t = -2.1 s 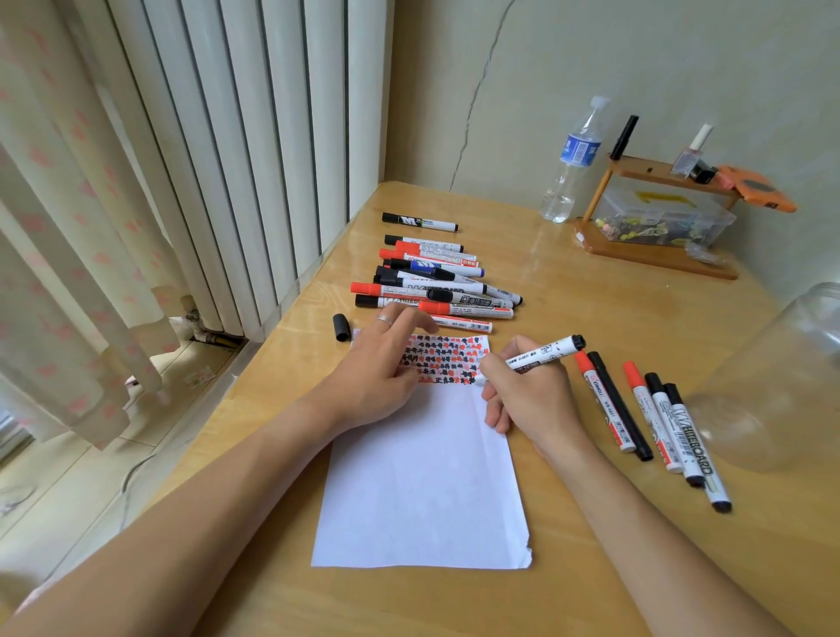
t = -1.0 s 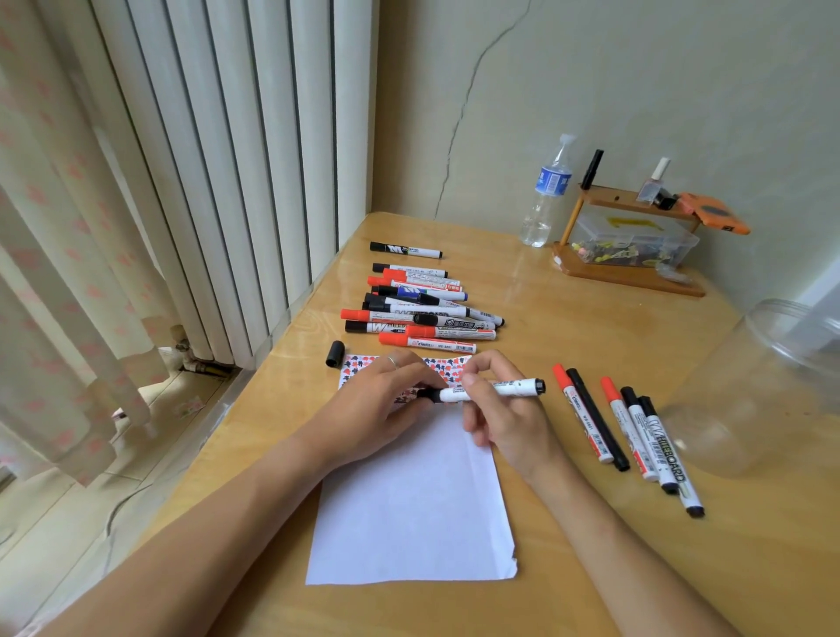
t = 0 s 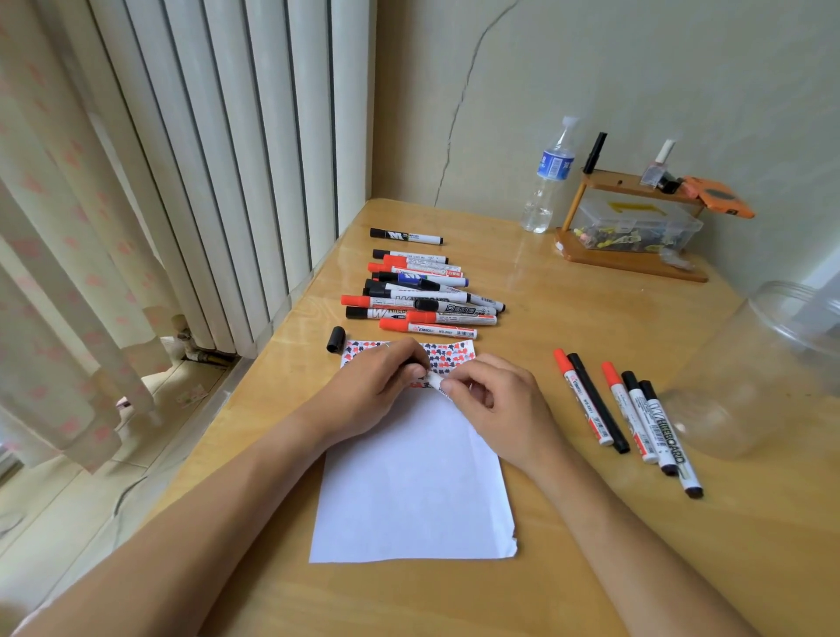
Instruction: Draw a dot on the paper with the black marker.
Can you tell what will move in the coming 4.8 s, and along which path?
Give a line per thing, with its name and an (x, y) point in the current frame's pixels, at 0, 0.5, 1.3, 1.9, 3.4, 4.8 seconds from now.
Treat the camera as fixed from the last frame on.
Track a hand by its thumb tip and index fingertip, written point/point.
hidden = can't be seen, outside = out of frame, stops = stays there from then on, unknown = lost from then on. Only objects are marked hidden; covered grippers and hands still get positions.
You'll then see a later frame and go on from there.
white marker with black ends: (440, 382) (455, 379) (466, 402) (538, 366) (568, 397) (568, 397)
white marker with black ends: (455, 307) (455, 307) (455, 307) (455, 307) (433, 309) (440, 369)
black marker cap: (416, 362) (419, 367) (423, 374) (516, 351) (540, 353) (540, 353)
black marker cap: (425, 303) (425, 303) (425, 303) (425, 303) (423, 308) (424, 365)
left hand: (424, 363)/(422, 372) (430, 369)/(429, 374) (432, 378)/(418, 381) (426, 382)/(440, 363) (417, 376)/(425, 367) (424, 365)/(424, 359)
right hand: (447, 381)/(449, 387) (452, 386)/(452, 370) (443, 388)/(456, 382) (526, 364)/(532, 358) (431, 314)/(430, 304) (440, 371)/(440, 368)

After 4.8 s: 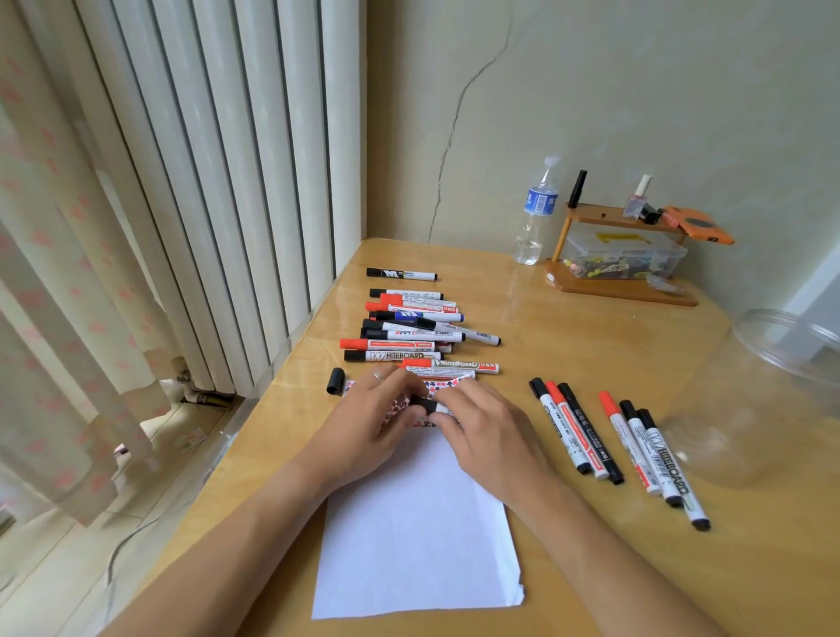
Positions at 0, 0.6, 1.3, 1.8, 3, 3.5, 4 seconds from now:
white marker with black ends: (438, 407) (434, 413) (482, 364) (506, 393) (515, 394) stops
left hand: (423, 404)/(423, 398) (428, 396)/(418, 410) (435, 435)/(450, 403) stops
right hand: (438, 409)/(439, 406) (431, 411)/(449, 422) (485, 377)/(475, 370) (463, 387)/(469, 386) (475, 404)/(484, 408) stops

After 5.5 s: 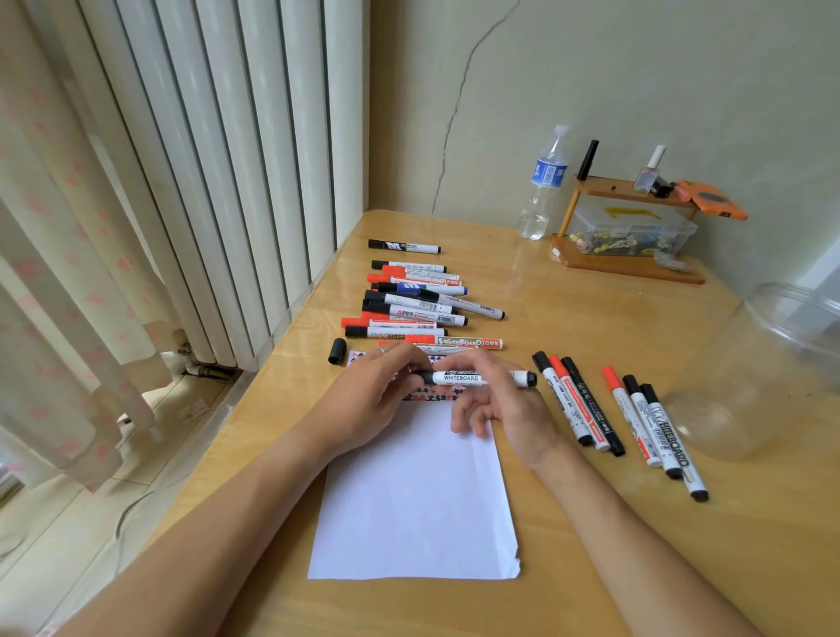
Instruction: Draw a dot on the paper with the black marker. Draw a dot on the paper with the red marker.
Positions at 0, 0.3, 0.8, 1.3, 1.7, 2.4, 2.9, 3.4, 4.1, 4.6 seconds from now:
white marker with black ends: (478, 378) (471, 378) (453, 396) (455, 403) (483, 391) (535, 401) (575, 408) stops
red and white marker: (436, 349) (436, 349) (436, 349) (436, 349) (436, 349) (436, 349) (436, 349) (426, 355) (438, 386) (439, 390)
black marker cap: (424, 377) (412, 374) (414, 388) (414, 384) (460, 370) (534, 358) (540, 362) stops
red marker cap: (392, 345) (392, 345) (392, 345) (392, 345) (392, 345) (392, 345) (392, 345) (400, 356) (424, 383) hidden
left hand: (417, 375)/(424, 373) (410, 378)/(416, 371) (425, 400)/(430, 378) (421, 394)/(430, 382) (428, 395)/(434, 361) (418, 406)/(434, 374) (440, 418)/(447, 385) (402, 359)/(405, 338) (427, 371)/(412, 390) (427, 373)/(411, 389)
right hand: (471, 354)/(439, 369) (463, 371)/(463, 372) (449, 405)/(456, 389) (441, 397)/(455, 401) (474, 384)/(481, 374) (538, 376)/(542, 358) (448, 364)/(435, 349) (460, 366)/(441, 353) (432, 389)/(443, 386) (423, 392)/(441, 389)

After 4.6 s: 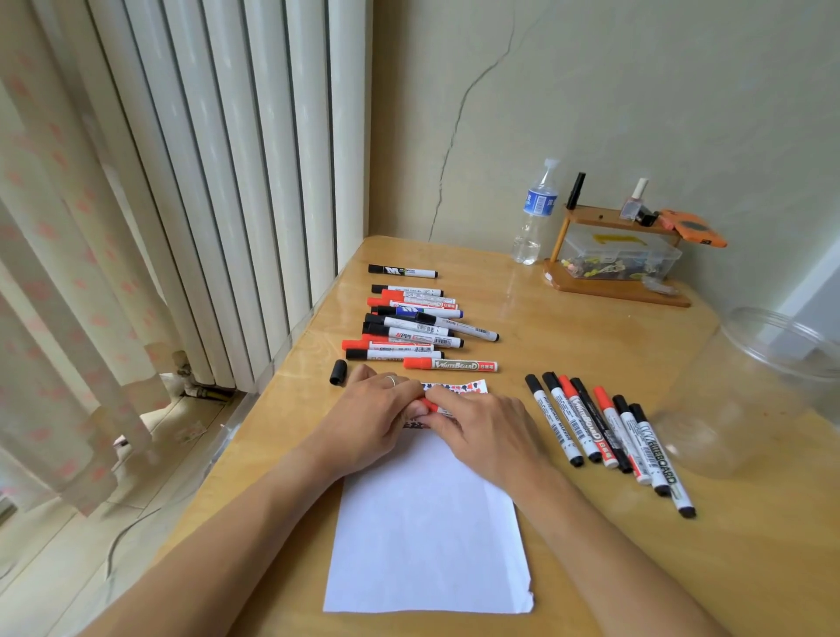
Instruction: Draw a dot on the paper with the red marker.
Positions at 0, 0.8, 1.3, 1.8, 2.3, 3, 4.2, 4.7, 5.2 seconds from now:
red and white marker: (436, 408) (496, 359) (495, 355) (526, 390) (535, 405) (531, 403) (528, 403) (533, 403) (520, 408)
red marker cap: hidden hidden (396, 369) (396, 369) (396, 369) (396, 369) (396, 369) (402, 372) (396, 388)
left hand: (424, 392)/(409, 409) (396, 395)/(400, 391) (429, 429)/(440, 389) (435, 448)/(452, 397) (434, 441)/(445, 403) (432, 442)/(455, 406) (433, 443)/(454, 405) (396, 390)/(401, 357) (390, 385)/(397, 379)
right hand: (421, 411)/(438, 409) (494, 364)/(482, 349) (482, 370)/(475, 353) (486, 380)/(486, 382) (490, 410)/(506, 417) (484, 412)/(499, 417) (484, 413)/(495, 420) (487, 395)/(499, 409) (472, 401)/(482, 409)

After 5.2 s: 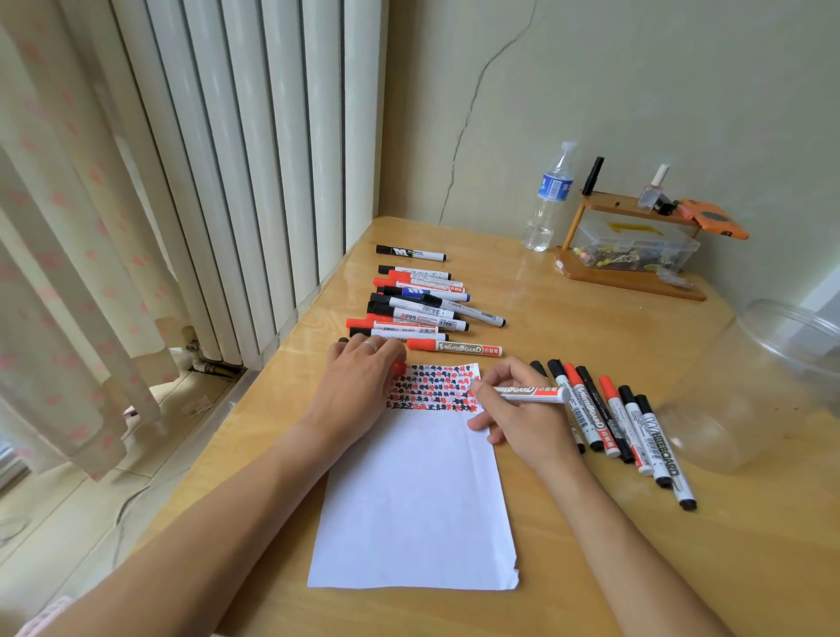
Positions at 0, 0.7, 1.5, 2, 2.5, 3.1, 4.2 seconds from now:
red and white marker: (522, 394) (499, 405) (474, 398) (470, 401) (468, 403) (502, 382) hidden
red marker cap: (398, 368) (439, 390) (437, 389) (437, 395) (438, 398) (483, 367) hidden
left hand: (392, 365)/(400, 359) (435, 389)/(444, 371) (433, 390)/(429, 386) (435, 394)/(425, 398) (434, 398)/(426, 401) (423, 377)/(408, 371) (418, 385)/(421, 369)
right hand: (474, 384)/(484, 392) (457, 395)/(463, 389) (464, 408)/(465, 394) (459, 411)/(464, 403) (461, 403)/(464, 409) (497, 388)/(507, 385) (472, 356)/(464, 352)

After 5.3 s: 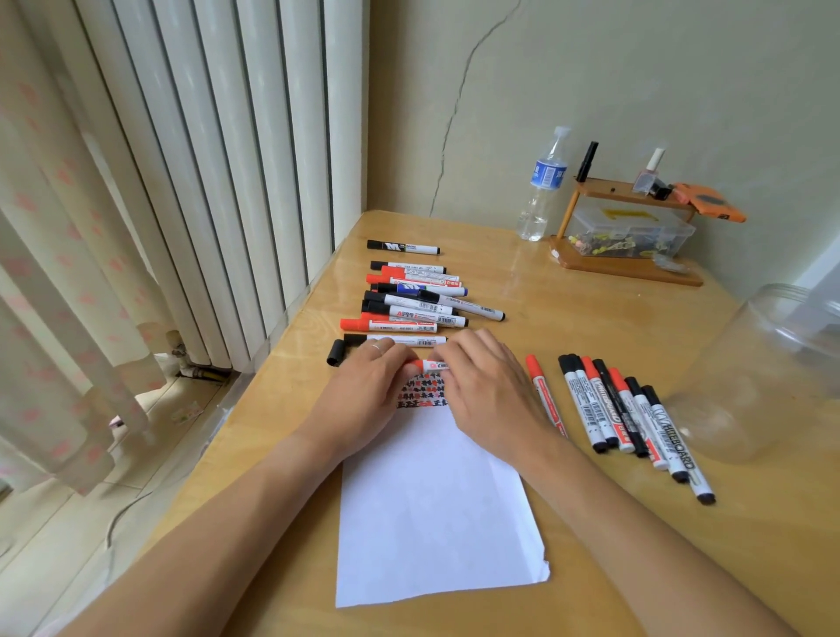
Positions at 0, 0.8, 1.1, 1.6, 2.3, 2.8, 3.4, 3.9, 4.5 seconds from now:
red and white marker: (430, 365) (447, 401) (454, 406) (467, 391) (490, 354) (488, 375) (527, 378) (525, 383) (526, 388)
red marker cap: (413, 365) hidden hidden (401, 370) (431, 347) stops
white paper with red and black dots: (430, 489) (430, 489) (430, 489) (430, 489) (430, 489) (423, 483) (397, 489) stops
left hand: (414, 360)/(408, 369) (427, 385)/(418, 398) (426, 385)/(424, 394) (393, 374)/(398, 355) (432, 406)/(435, 359) (426, 406)/(432, 363) (439, 418)/(444, 370) stops
right hand: (453, 368)/(441, 363) (424, 406)/(446, 405) (426, 404)/(464, 412) (448, 388)/(474, 399) (487, 370)/(471, 362) (489, 383)/(480, 356) (480, 355)/(488, 370) (474, 373)/(488, 382) (479, 391)/(495, 400)

